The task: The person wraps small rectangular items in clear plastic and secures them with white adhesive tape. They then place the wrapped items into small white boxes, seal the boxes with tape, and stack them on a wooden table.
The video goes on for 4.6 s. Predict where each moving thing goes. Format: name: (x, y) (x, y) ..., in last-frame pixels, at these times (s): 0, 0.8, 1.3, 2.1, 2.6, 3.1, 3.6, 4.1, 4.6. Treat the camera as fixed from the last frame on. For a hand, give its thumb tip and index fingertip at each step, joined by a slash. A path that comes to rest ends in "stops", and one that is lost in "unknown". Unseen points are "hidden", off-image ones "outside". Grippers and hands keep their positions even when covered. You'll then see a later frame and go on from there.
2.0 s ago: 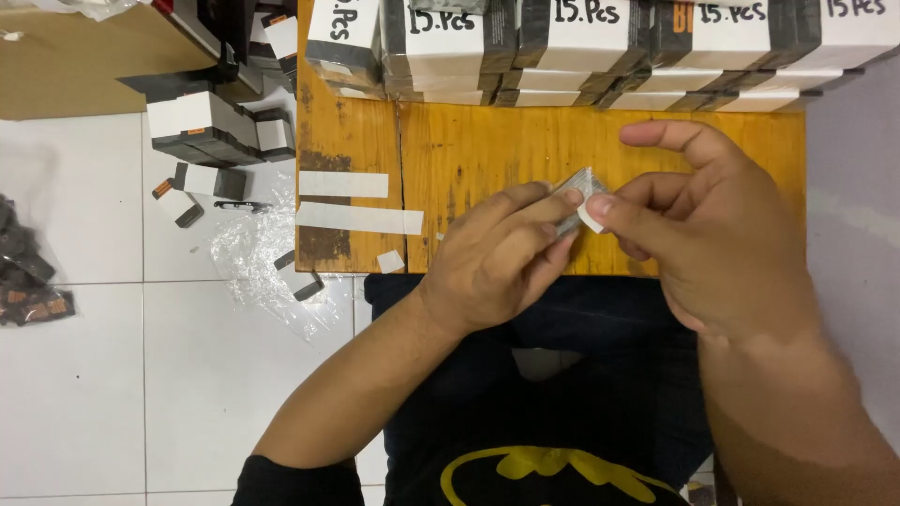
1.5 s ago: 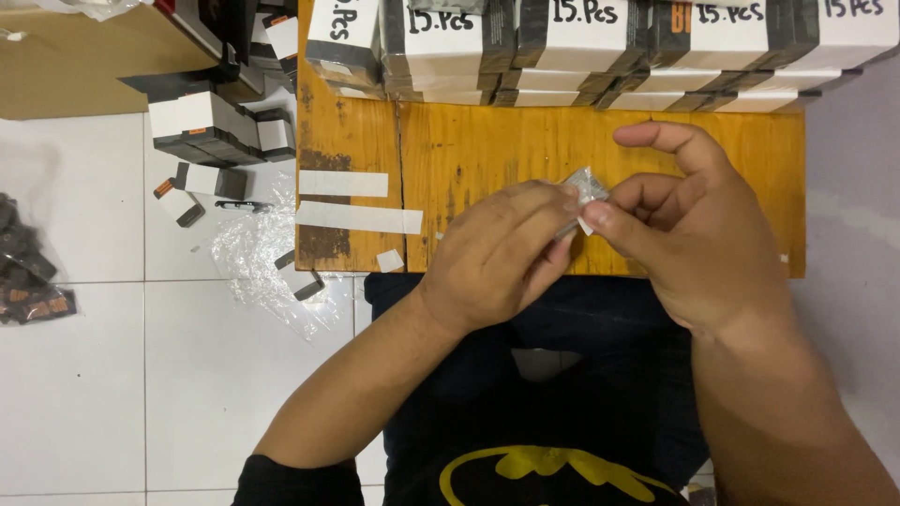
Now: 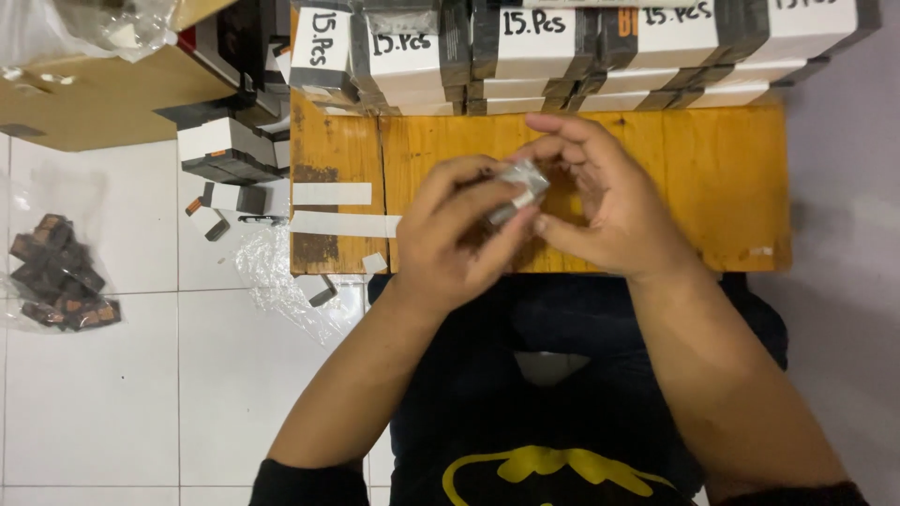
plastic-wrapped black and white pack: (517, 191) (580, 196) (660, 177) (652, 192) (638, 177) (632, 193) (650, 183) (649, 180) (641, 185)
left hand: (531, 212)/(515, 184) (546, 220)/(530, 190) (632, 200)/(647, 172) (638, 220)/(638, 169) (615, 204)/(607, 134) (634, 196)/(644, 167) (636, 176)/(654, 162) (636, 163)/(649, 155) (630, 202)/(593, 162)
right hand: (525, 220)/(527, 120) (599, 175)/(627, 134) (651, 202)/(693, 122) (674, 224)/(667, 153) (669, 201)/(661, 150) (655, 197)/(659, 170) (668, 170)/(659, 164) (674, 163)/(663, 152) (679, 225)/(746, 154)

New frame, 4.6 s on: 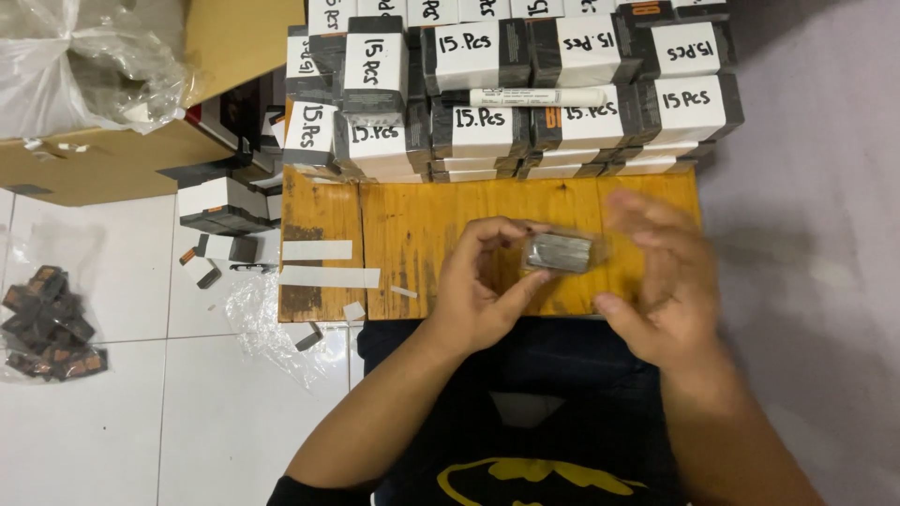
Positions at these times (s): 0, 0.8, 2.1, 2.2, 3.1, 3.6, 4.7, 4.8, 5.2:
left hand: (552, 266)/(520, 235) (543, 277)/(528, 253) (561, 277)/(566, 264) (562, 276)/(566, 265) (573, 268)/(574, 254) (572, 271)/(573, 244) (575, 258)/(561, 220) (575, 258)/(567, 229) (571, 253)/(573, 240)
right hand: (587, 286)/(622, 234) (602, 258)/(643, 198) (575, 268)/(572, 259) (575, 270)/(575, 257) (580, 280)/(584, 256) (566, 278)/(572, 256) (571, 259)/(592, 208) (572, 261)/(584, 215) (572, 252)/(580, 239)

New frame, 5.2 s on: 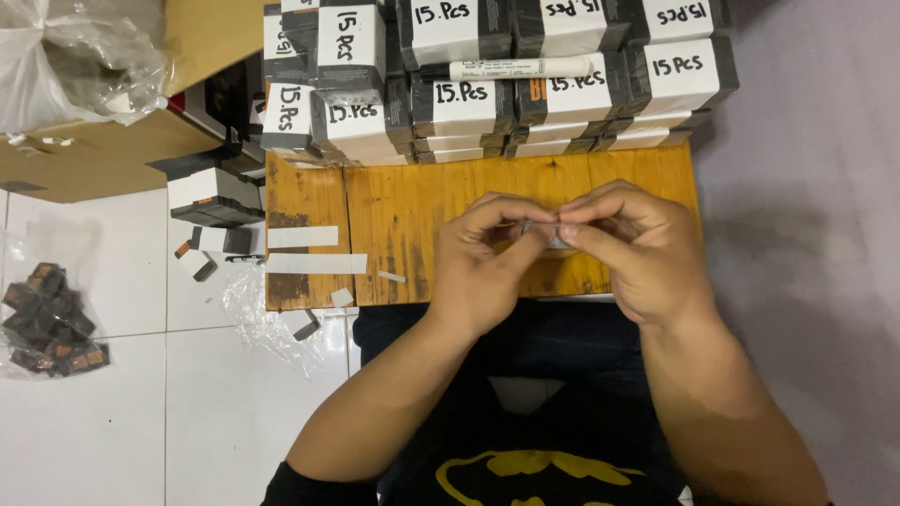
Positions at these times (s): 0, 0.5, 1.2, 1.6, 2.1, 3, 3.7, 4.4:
plastic-wrapped black and white pack: (550, 233) (556, 228) (544, 234) (545, 238) (543, 240) (551, 243) (547, 240) (562, 249)
left hand: (556, 232)/(557, 217) (547, 221)/(550, 215) (554, 237)/(554, 217) (570, 256)/(562, 222) (560, 245)/(554, 221) (555, 234)/(557, 229) (558, 244)/(557, 225) (561, 242)/(561, 238)
right hand: (557, 231)/(566, 217) (555, 245)/(565, 207) (553, 237)/(561, 215) (552, 239)/(563, 224) (556, 233)/(563, 224) (562, 236)/(566, 225) (563, 230)/(567, 221) (564, 264)/(567, 237)

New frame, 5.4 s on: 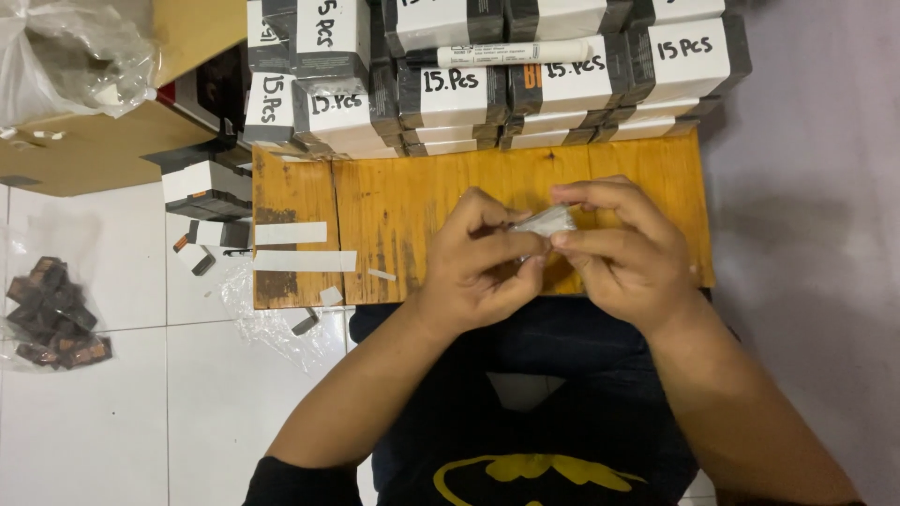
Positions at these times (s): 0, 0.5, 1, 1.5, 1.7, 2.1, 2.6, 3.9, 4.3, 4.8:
plastic-wrapped black and white pack: (544, 226) (500, 231) (238, 196) (220, 190) (219, 193) (221, 194) (224, 198) (228, 203) (231, 201) (237, 202)
left hand: (542, 253)/(541, 250) (499, 254)/(500, 263) (187, 195)/(186, 199) (188, 194)/(173, 193) (192, 193)/(179, 192) (199, 196)/(187, 195) (205, 199)/(198, 196) (212, 203)/(208, 200) (219, 203)/(209, 200) (222, 202)/(214, 200)
right hand: (552, 234)/(549, 240) (524, 230)/(525, 224) (461, 240)/(456, 226) (335, 279)/(344, 258) (332, 278)/(339, 264) (331, 278)/(335, 269) (339, 276)/(341, 279) (331, 281)/(335, 270) (337, 280)/(340, 280) (332, 281)/(335, 266)

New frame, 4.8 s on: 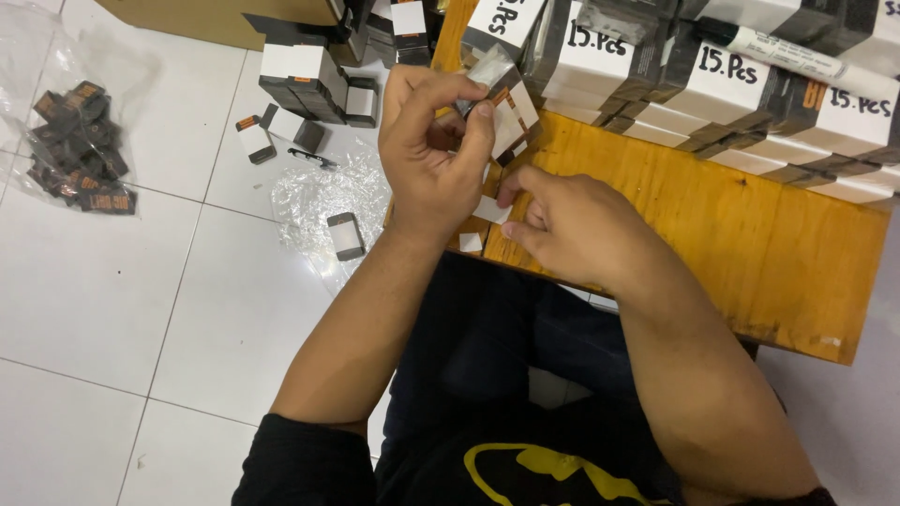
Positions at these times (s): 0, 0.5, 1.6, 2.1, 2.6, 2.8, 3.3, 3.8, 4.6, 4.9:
right hand: (506, 227)/(505, 212) (504, 227)/(503, 213) (506, 228)/(505, 213) (508, 231)/(509, 208) (508, 228)/(507, 217) (512, 213)/(507, 205) (544, 209)/(523, 211) (521, 208)/(522, 199) (503, 215)/(521, 212) (506, 214)/(524, 211)

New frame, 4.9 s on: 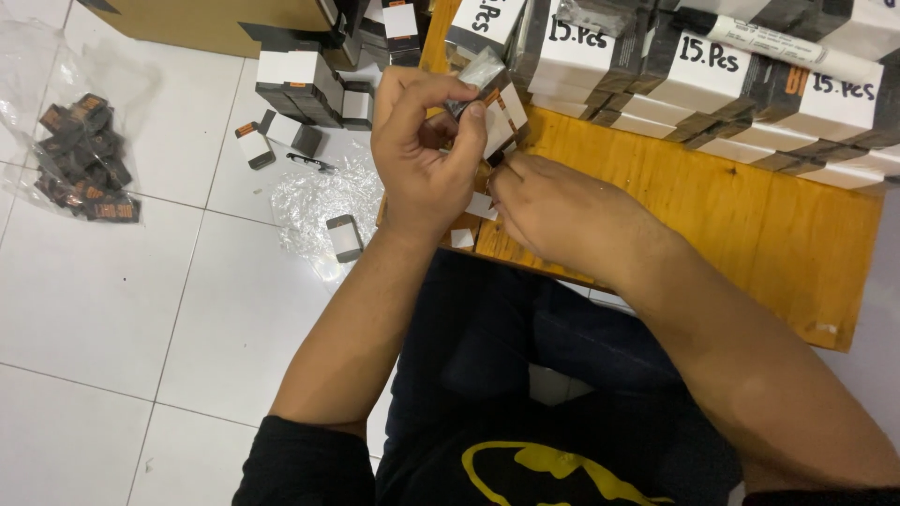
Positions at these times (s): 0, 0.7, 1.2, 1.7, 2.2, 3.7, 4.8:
plastic-wrapped black and white pack: (492, 105) (494, 109) (551, 153) (602, 190) (597, 187) (579, 188) (754, 205)
left hand: (473, 99)/(474, 96) (474, 106)/(478, 99) (561, 188)/(551, 175) (620, 226)/(616, 210) (612, 214)/(610, 214) (589, 208)/(601, 179) (681, 223)/(750, 147)
right hand: (497, 208)/(515, 205) (498, 213)/(500, 212) (631, 185)/(628, 193) (635, 201)/(635, 214) (609, 189)/(613, 208) (581, 205)/(617, 168) (752, 254)/(826, 182)

